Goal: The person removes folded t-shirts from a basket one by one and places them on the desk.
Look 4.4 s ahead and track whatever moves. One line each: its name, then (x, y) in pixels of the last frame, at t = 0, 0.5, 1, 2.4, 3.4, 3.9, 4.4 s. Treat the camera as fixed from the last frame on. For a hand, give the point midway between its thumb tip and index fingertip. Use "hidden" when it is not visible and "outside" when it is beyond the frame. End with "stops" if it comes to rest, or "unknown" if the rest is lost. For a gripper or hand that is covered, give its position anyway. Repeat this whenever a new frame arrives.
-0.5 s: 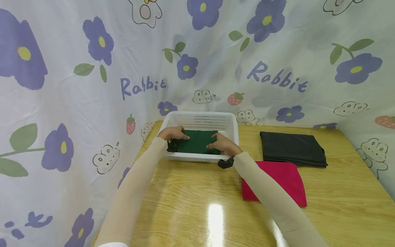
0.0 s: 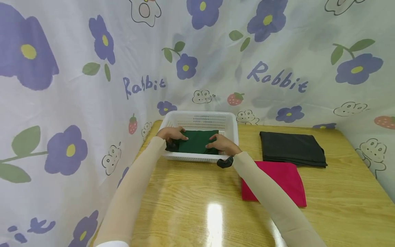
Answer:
folded dark green t-shirt: (197, 142) (197, 141) (198, 143) (202, 134) (217, 137) (228, 139) (240, 141)
left hand: (180, 134) (181, 134) (182, 139) (183, 131) (196, 135) (206, 137) (217, 139)
right hand: (201, 143) (201, 142) (201, 143) (212, 133) (229, 136) (240, 137) (252, 140)

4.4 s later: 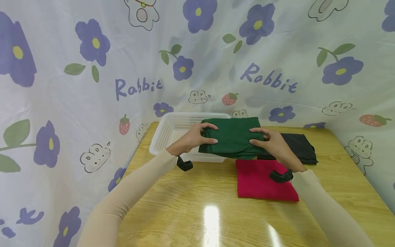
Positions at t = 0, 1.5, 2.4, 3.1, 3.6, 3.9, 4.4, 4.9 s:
folded dark green t-shirt: (233, 137) (273, 148) (301, 163) (321, 174) (328, 179) (329, 181) stops
left hand: (211, 136) (253, 147) (282, 162) (302, 174) (310, 180) (312, 182) (308, 182) (308, 182)
right hand: (244, 137) (288, 149) (318, 161) (338, 172) (346, 175) (347, 178) stops

